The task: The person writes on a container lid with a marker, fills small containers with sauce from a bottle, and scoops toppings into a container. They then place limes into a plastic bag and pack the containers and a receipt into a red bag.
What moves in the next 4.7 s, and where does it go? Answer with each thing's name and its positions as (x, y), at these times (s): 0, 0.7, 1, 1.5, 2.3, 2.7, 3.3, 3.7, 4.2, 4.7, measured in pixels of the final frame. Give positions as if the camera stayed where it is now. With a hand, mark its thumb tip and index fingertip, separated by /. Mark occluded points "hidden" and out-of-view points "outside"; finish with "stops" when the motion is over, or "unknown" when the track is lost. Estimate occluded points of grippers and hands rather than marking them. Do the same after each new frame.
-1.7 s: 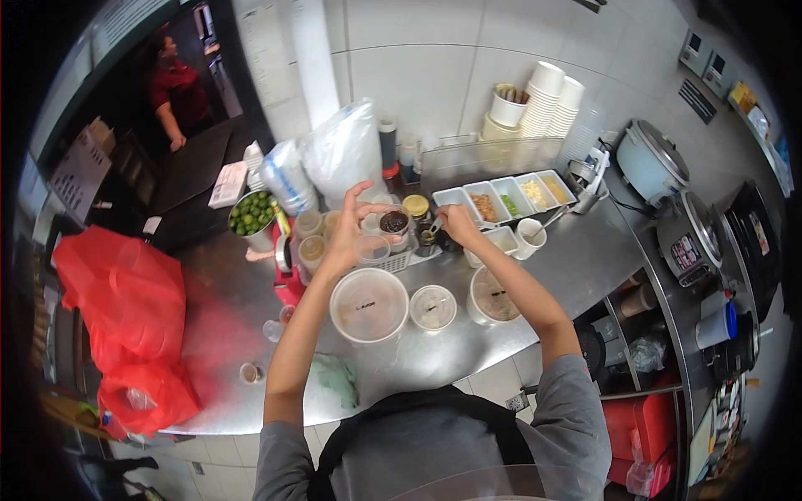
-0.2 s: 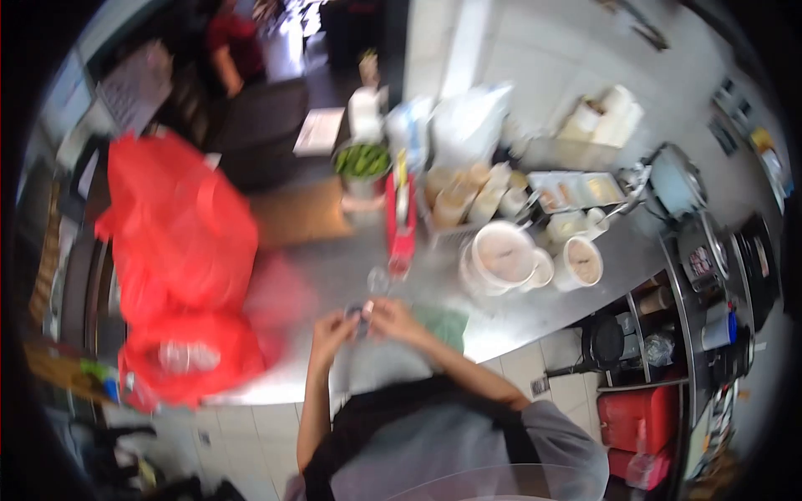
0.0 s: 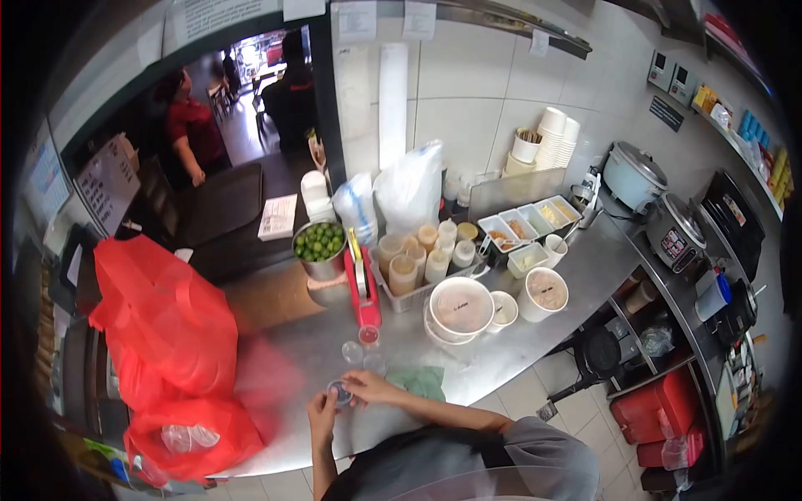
small cup of dark sauce: (340, 393) (336, 403) (322, 401) (335, 391) (339, 370) hidden hidden hidden (340, 370) (340, 370)
small clear plastic bag: hidden hidden hidden hidden (355, 208) (355, 203) (307, 289) (315, 376) (324, 428) (349, 418)
left hand: (334, 390)/(338, 393) (328, 402)/(334, 409) (310, 400)/(319, 400) (326, 386)/(329, 387) (330, 368)/(323, 366) (346, 350)/(333, 338) (272, 294)/(281, 281) (290, 369)/(281, 371) (303, 428)/(304, 424) (334, 425)/(326, 412)
right hand: (342, 385)/(338, 382) (358, 401)/(353, 389) (412, 387)/(407, 381) (399, 363)/(392, 350) (346, 197)/(341, 190) (351, 157)/(352, 156) (319, 401)/(300, 395) (331, 390)/(310, 363) (321, 387)/(322, 401) (354, 377)/(363, 391)

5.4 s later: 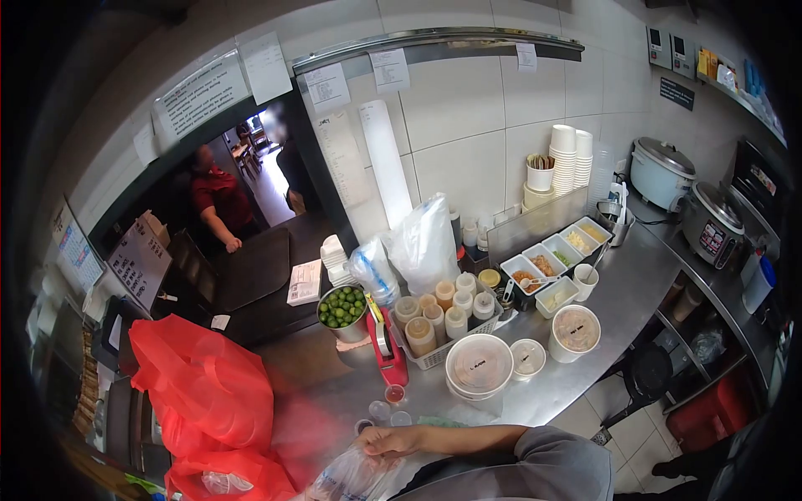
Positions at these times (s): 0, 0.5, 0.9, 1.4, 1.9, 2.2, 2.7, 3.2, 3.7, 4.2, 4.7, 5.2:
small cup of dark sauce: (365, 427) (365, 427) (365, 427) (365, 427) (365, 427) (363, 429) (354, 455) (361, 459) (363, 460) (360, 461) hidden hidden
small clear plastic bag: (351, 476) (358, 467) (374, 469) (381, 477) (362, 477) (344, 471) (360, 466) (356, 458) stops
small green limes: hidden hidden hidden hidden hidden hidden hidden hidden (336, 308) (317, 338) (360, 464) (356, 462)
left hand: (340, 485)/(326, 462) (366, 485)/(354, 470) (395, 494)/(374, 486) (375, 483)/(367, 479) (348, 489)/(346, 474) (340, 487)/(329, 476) (364, 473)/(349, 458) (366, 468)/(346, 445) (356, 466)/(339, 452) stops
right hand: (364, 449)/(373, 461) (378, 471)/(372, 461) (407, 477)/(398, 464) (396, 479)/(397, 476) (377, 471)/(373, 464) (373, 432)/(365, 429) (363, 463)/(352, 453) (368, 463)/(366, 458) (334, 314)/(332, 308) (315, 340)/(313, 332) (365, 463)/(356, 459) (322, 317)/(320, 312)

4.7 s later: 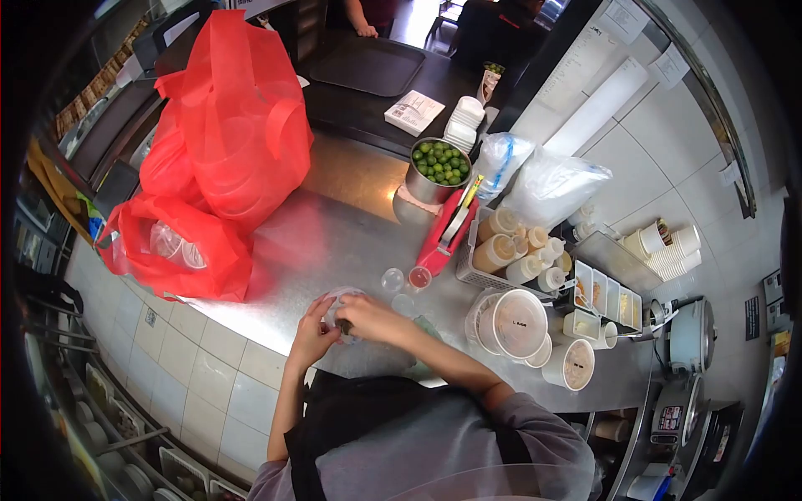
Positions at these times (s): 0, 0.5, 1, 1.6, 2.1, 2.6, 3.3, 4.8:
small clear plastic bag: (341, 313) (346, 316) (349, 313) (357, 315) (352, 318) (361, 316) (468, 333) (341, 310)
small green lime: hidden (425, 163) (375, 191) (362, 309) (364, 313) (367, 317) hidden (351, 310)
left hand: (334, 330)/(335, 297) (335, 331)/(331, 301) (340, 328)/(337, 297) (357, 331)/(362, 291) (348, 333)/(354, 293) (348, 328)/(351, 300) (466, 326)/(475, 306) (318, 322)/(328, 303)
right hand: (351, 328)/(344, 318) (417, 156)/(418, 150) (378, 200)/(373, 188) (368, 314)/(366, 302) (364, 309)/(366, 309) (439, 323)/(438, 309) (643, 252)/(639, 248) (409, 310)/(408, 300)

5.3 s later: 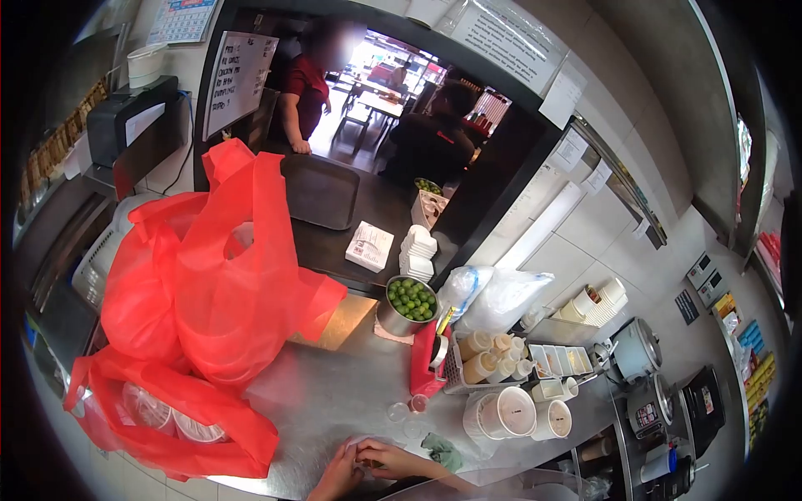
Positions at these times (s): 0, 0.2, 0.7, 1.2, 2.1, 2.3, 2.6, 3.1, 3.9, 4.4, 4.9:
small clear plastic bag: (363, 453) (366, 450) (365, 450) (367, 449) (382, 459) (367, 462) (368, 461) (349, 457) (354, 445) (355, 437) (364, 439)
small green limes: hidden hidden hidden hidden (378, 461) (369, 462) (373, 459) (352, 454) hidden hidden hidden
left hand: (366, 466)/(362, 442) (363, 451)/(361, 435) (377, 472)/(368, 437) (382, 473)/(370, 432) (357, 474)/(346, 431) (369, 470)/(361, 436) (376, 469)/(375, 452) (344, 456)/(340, 440) (366, 452)/(360, 434) (367, 453)/(359, 435) (387, 455)/(371, 433)
right hand: (370, 472)/(357, 461) (369, 471)/(359, 460) (365, 474)/(356, 464) (365, 476)/(361, 468) (394, 455)/(398, 429) (387, 455)/(382, 438) (388, 449)/(385, 440) (391, 442)/(385, 438) (363, 432)/(353, 428) (378, 459)/(371, 451) (388, 449)/(369, 421)

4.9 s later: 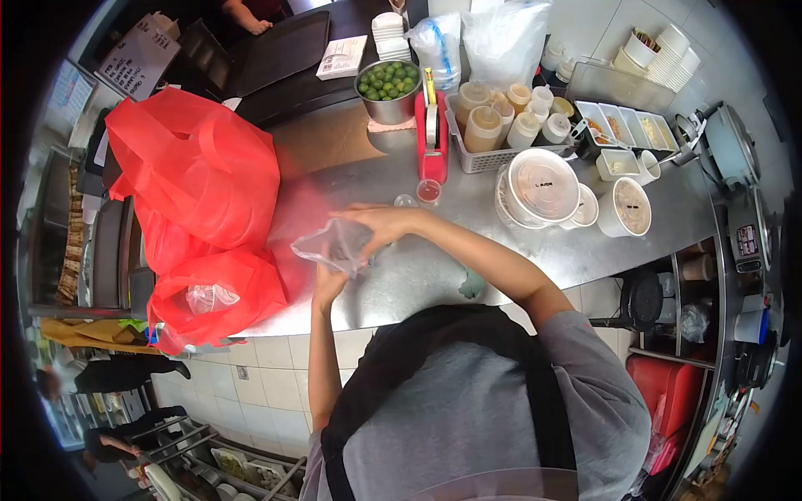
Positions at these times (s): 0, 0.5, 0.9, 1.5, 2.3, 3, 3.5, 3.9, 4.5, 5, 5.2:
small clear plastic bag: (333, 248) (338, 250) (333, 250) (340, 225) (344, 217) (344, 245) (347, 227) (370, 273) (340, 267) (329, 257) (328, 259)
left hand: (365, 262)/(350, 239) (328, 249)/(307, 217) (358, 241)/(347, 230) (346, 212)/(341, 203) (354, 216)/(350, 216) (340, 258)/(334, 254) (329, 249)/(321, 245) (369, 275)/(357, 262) (327, 260)/(324, 252) (325, 259)/(333, 248) (328, 257)/(338, 248)
right hand: (361, 254)/(338, 225) (342, 268)/(322, 232) (314, 251)/(309, 244) (329, 233)/(312, 223) (349, 224)/(336, 219) (364, 237)/(367, 231) (345, 282)/(348, 296) (349, 270)/(370, 251) (349, 242)/(344, 253) (347, 273)/(354, 255) (349, 280)/(353, 256)

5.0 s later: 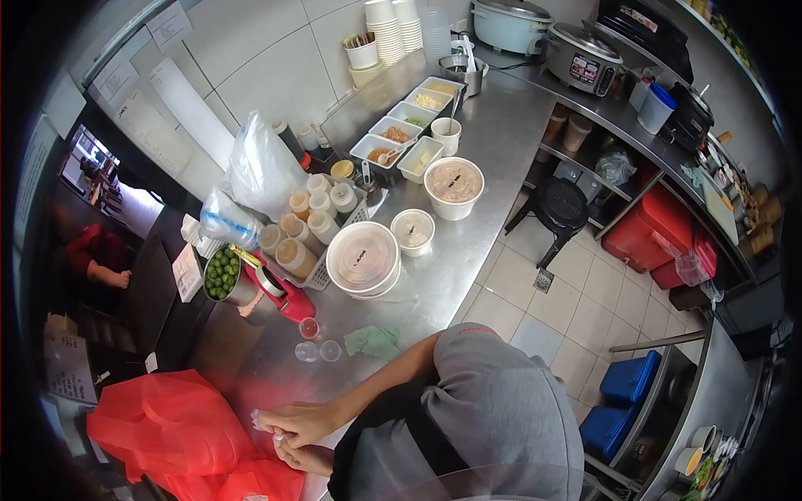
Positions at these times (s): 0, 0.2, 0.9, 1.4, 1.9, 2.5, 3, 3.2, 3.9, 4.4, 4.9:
small clear plastic bag: (276, 433) (276, 435) (290, 437) (300, 438) (285, 389) (276, 347) stops
green cleaning cloth: (372, 341) (372, 341) (372, 341) (372, 341) (372, 341) (367, 355) (388, 355) (388, 355) (382, 341) stops
small clear plastic lid: (330, 351) (330, 351) (330, 351) (330, 351) (330, 351) (330, 351) (323, 352) (315, 359) hidden hidden hidden
left hand: (275, 437)/(275, 426) (276, 434)/(277, 423) (319, 433)/(317, 427) (304, 434)/(289, 430) (327, 418)/(327, 403) (253, 344)/(256, 344) (314, 367)/(293, 361) (322, 362)/(292, 355) (374, 352)/(359, 341) (352, 341)/(337, 339) (348, 317)/(323, 320)
right hand: (284, 439)/(274, 428) (288, 443)/(275, 429) (326, 433)/(308, 438) (322, 448)/(307, 452) (329, 438)/(320, 444) (380, 356)/(371, 354) (341, 354)/(325, 346) (325, 356)/(298, 342) (315, 108)/(308, 91) (321, 121)/(322, 108) (290, 104)/(285, 90)

